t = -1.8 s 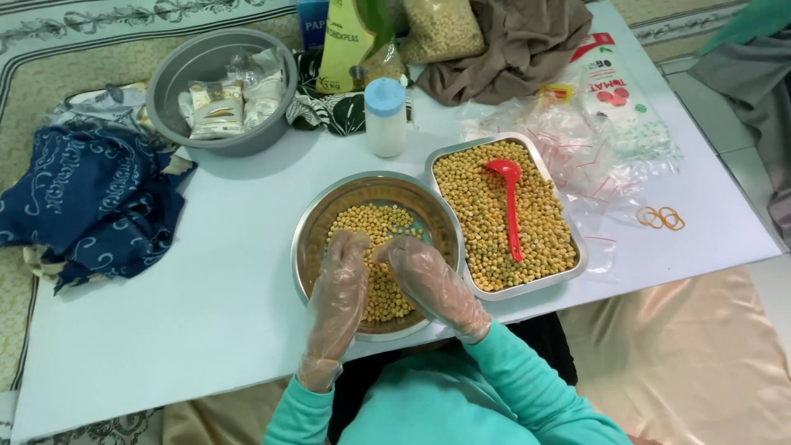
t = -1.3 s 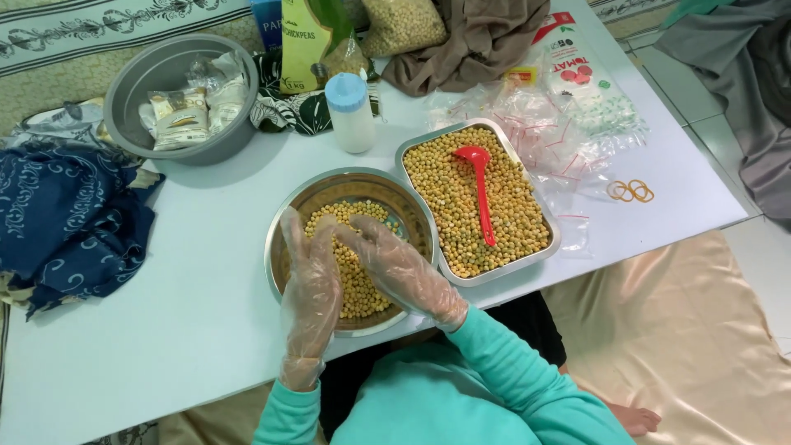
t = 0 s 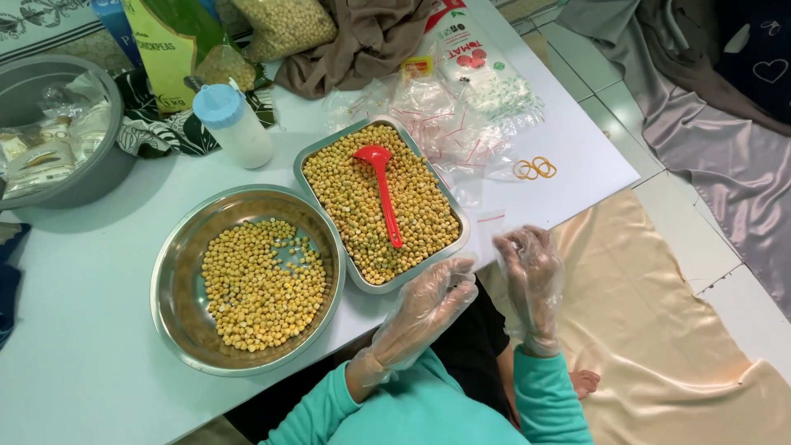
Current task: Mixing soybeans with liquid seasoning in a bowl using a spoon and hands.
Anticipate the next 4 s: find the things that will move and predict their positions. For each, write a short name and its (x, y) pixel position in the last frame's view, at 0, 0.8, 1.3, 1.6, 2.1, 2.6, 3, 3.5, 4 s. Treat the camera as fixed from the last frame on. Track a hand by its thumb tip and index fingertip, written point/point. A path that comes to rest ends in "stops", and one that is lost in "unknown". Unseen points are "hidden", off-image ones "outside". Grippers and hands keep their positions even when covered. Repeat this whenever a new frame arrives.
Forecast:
small clear zip bag with red seal line: (492, 237) (314, 347) (267, 352) (242, 348) (166, 363) (174, 364) (205, 347) (197, 346) (181, 352)
left hand: (471, 288)/(472, 265) (321, 385)/(314, 316) (290, 361)/(244, 313) (263, 347)/(223, 316) (209, 359)/(156, 335) (208, 363)/(159, 337) (238, 340)/(195, 320) (231, 339)/(188, 321) (213, 347)/(168, 321)
right hand: (498, 241)/(503, 247) (338, 337)/(340, 331) (302, 318)/(300, 315) (265, 332)/(285, 313) (237, 328)/(245, 307) (243, 351)/(256, 333) (219, 327)/(220, 314) (191, 336)/(192, 320) (203, 278)/(197, 258)

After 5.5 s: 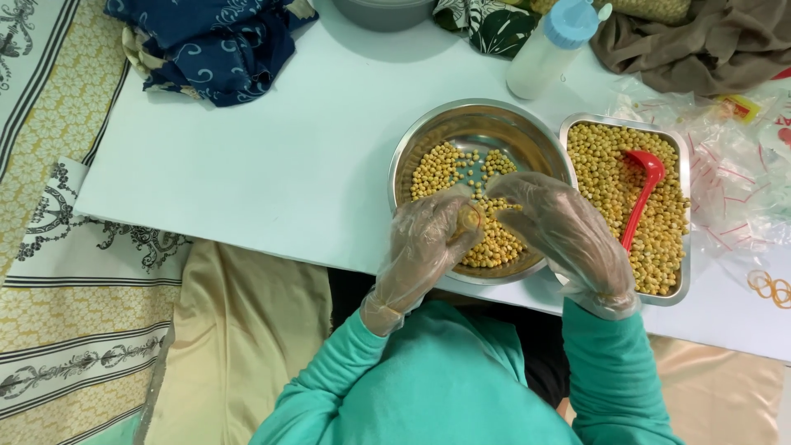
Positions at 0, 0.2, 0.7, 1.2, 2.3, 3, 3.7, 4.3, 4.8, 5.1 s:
small clear zip bag with red seal line: (467, 221) (468, 222) (467, 223) (466, 221) (483, 203) (507, 188) (503, 196) (502, 207) stops
left hand: (483, 232)/(469, 198) (484, 232)/(470, 195) (483, 230)/(472, 201) (481, 230)/(467, 197) (487, 218)/(498, 194) (504, 207)/(511, 188) (509, 208)/(509, 191) (508, 205)/(508, 196) (513, 205)/(509, 199) (511, 207)/(509, 203)
right hand: (497, 220)/(483, 190) (478, 250)/(475, 219) (480, 222)/(482, 205) (478, 222)/(470, 200) (514, 187)/(516, 169) (501, 190)/(503, 181) (489, 190)/(495, 190) (498, 197)/(506, 192) (498, 198)/(503, 192) (501, 201)/(508, 196)

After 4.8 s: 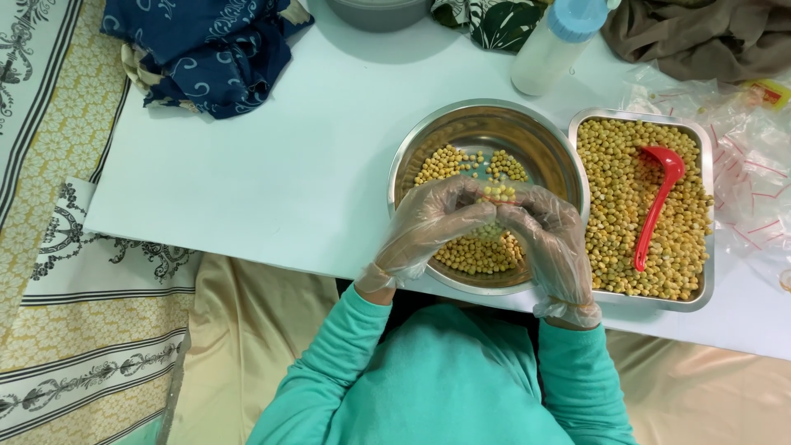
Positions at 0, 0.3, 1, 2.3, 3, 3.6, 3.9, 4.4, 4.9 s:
small clear zip bag with red seal line: (494, 213) (496, 215) (494, 218) (493, 221) (493, 214) (501, 204) (501, 209) (498, 203) (497, 196)
left hand: (503, 209)/(500, 202) (501, 211)/(500, 206) (497, 216)/(495, 211) (502, 211)/(498, 214) (490, 205)/(490, 198) (503, 224)/(504, 218) (502, 225)/(498, 226) (508, 214)/(497, 222) (503, 204)/(499, 202)
right hand: (490, 200)/(498, 192) (494, 203)/(503, 196) (497, 204)/(501, 204) (496, 201)/(498, 198) (472, 204)/(481, 196) (474, 205)/(491, 203) (480, 202)/(494, 204) (478, 197)/(484, 191) (487, 205)/(489, 193)

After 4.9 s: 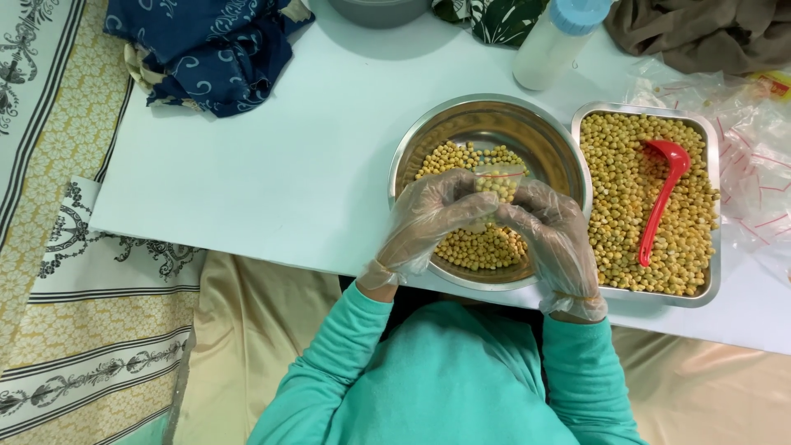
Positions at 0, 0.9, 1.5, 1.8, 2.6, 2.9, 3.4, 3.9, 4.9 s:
small clear zip bag with red seal line: (497, 193) (494, 205) (490, 213) (492, 215) (492, 219) (492, 219) (494, 218) (499, 210) (503, 208)
right hand: (487, 202)/(489, 190) (482, 192)/(489, 183) (486, 197)/(496, 196) (487, 197)/(497, 197) (489, 199)/(498, 199) (493, 196)/(498, 193) (496, 193)/(504, 195) (513, 186)/(517, 188) (509, 190)/(514, 195)

